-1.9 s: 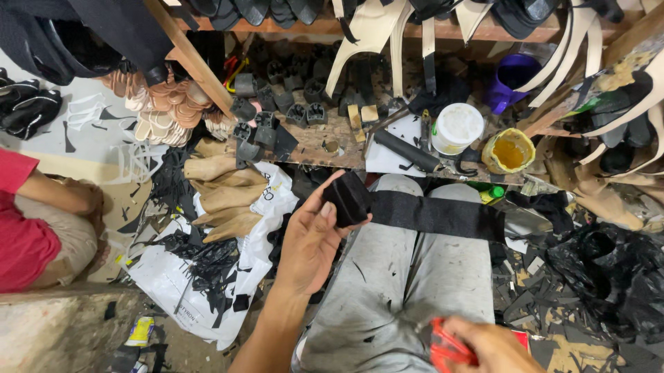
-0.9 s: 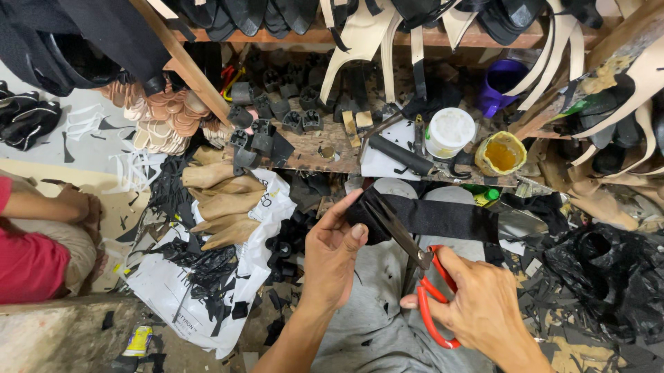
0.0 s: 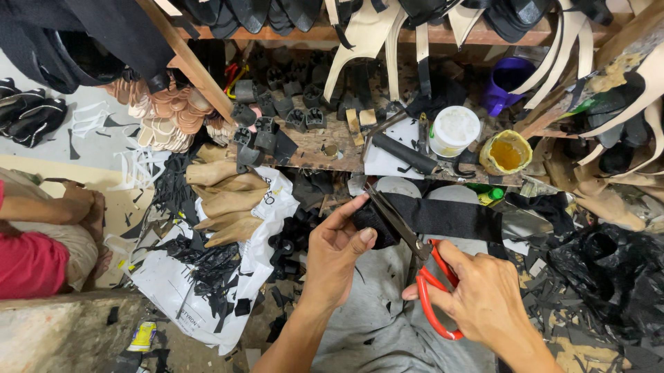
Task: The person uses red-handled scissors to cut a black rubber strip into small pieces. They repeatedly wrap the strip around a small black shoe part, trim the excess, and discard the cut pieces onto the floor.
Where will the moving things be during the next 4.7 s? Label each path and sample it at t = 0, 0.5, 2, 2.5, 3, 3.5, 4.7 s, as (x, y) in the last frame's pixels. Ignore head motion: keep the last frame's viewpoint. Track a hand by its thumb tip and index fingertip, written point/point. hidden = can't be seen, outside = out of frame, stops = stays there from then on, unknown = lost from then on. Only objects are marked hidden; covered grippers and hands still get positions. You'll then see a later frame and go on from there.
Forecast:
red-handled scissors: (423, 255) (423, 301) (386, 359) (386, 359) (386, 359) (386, 359) (424, 257)
black wrapped shoe heel block: (376, 223) (345, 205) (397, 237) (392, 236) (392, 241) (391, 248) (363, 223)
left hand: (373, 235)/(365, 200) (323, 208)/(341, 176) (417, 263)/(377, 195) (391, 252)/(385, 205) (398, 266)/(389, 219) (392, 274)/(395, 221) (379, 238)/(358, 197)
right hand: (402, 290)/(435, 255) (422, 315)/(432, 307) (437, 229)/(414, 212) (390, 259)/(399, 238) (407, 256)/(415, 232) (422, 228)/(423, 222) (407, 293)/(435, 241)

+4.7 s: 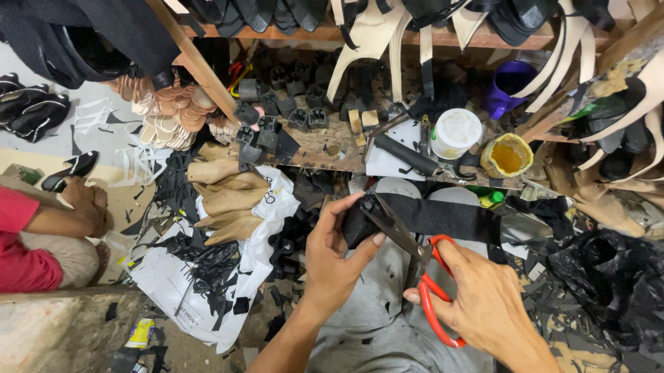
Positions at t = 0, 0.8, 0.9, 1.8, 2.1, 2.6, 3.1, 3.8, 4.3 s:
red-handled scissors: (423, 257) (422, 250) (423, 249) (378, 361) stops
black wrapped shoe heel block: (363, 223) (367, 216) (368, 218) (387, 234) (405, 241) (398, 233) (404, 231) (401, 224) (401, 217)
left hand: (379, 238)/(359, 196) (377, 233)/(346, 188) (379, 238)/(340, 187) (387, 254)/(381, 209) (402, 263)/(401, 225) (401, 251)/(386, 223) (406, 255)/(397, 217) (411, 242)/(388, 204) (408, 237)/(392, 198)
right hand: (406, 293)/(435, 242) (404, 291)/(437, 241) (400, 287)/(439, 242) (413, 270)/(399, 248) (425, 223)/(396, 205) (419, 222)/(394, 205) (425, 219)/(402, 211) (421, 210)/(393, 202) (422, 205)/(397, 193)

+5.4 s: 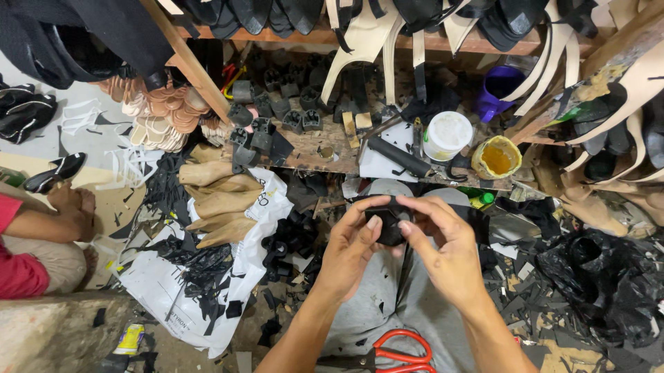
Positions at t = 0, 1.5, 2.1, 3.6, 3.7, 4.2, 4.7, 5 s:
red-handled scissors: (373, 361) (373, 361) (384, 353) (456, 216) (444, 220) (474, 207) (461, 211) (425, 252)
black wrapped shoe heel block: (389, 224) (370, 212) (342, 204) (392, 245) (395, 247) (372, 227) (381, 222) (353, 204)
left hand: (375, 221)/(386, 202) (369, 226)/(366, 192) (313, 204)/(343, 196) (368, 222)/(393, 239) (371, 226)/(393, 241) (348, 226)/(371, 219) (360, 231)/(379, 206) (330, 215)/(349, 194)
right hand: (405, 226)/(399, 201) (414, 233)/(416, 234) (418, 354)/(415, 352) (417, 258)/(436, 246) (417, 259)/(435, 247) (425, 234)/(448, 223) (423, 237)/(441, 225) (401, 266)/(434, 250)

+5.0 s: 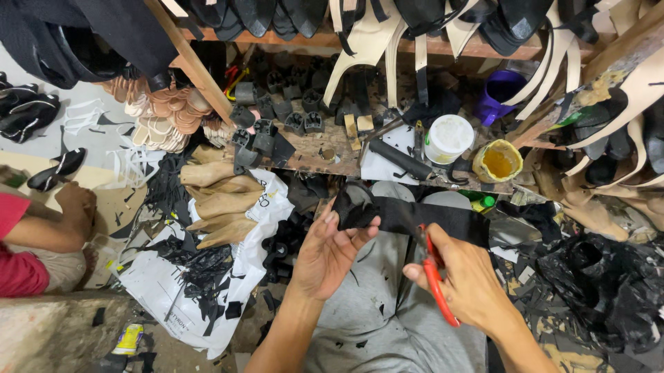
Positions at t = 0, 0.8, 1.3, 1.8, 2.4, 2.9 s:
red-handled scissors: (425, 255) (421, 251) (416, 248) (419, 252) (415, 249) (405, 313)
black wrapped shoe heel block: (354, 206) (359, 208) (361, 211) (354, 210) (369, 223) (348, 211)
left hand: (331, 217)/(350, 196) (336, 218)/(358, 197) (373, 233)/(347, 204) (367, 231)/(340, 189) (378, 242)/(361, 211) (364, 230)/(340, 188)
right hand: (401, 268)/(434, 253) (400, 273)/(439, 263) (393, 276)/(430, 248) (405, 270)/(437, 275) (391, 278)/(434, 258) (396, 338)/(417, 322)

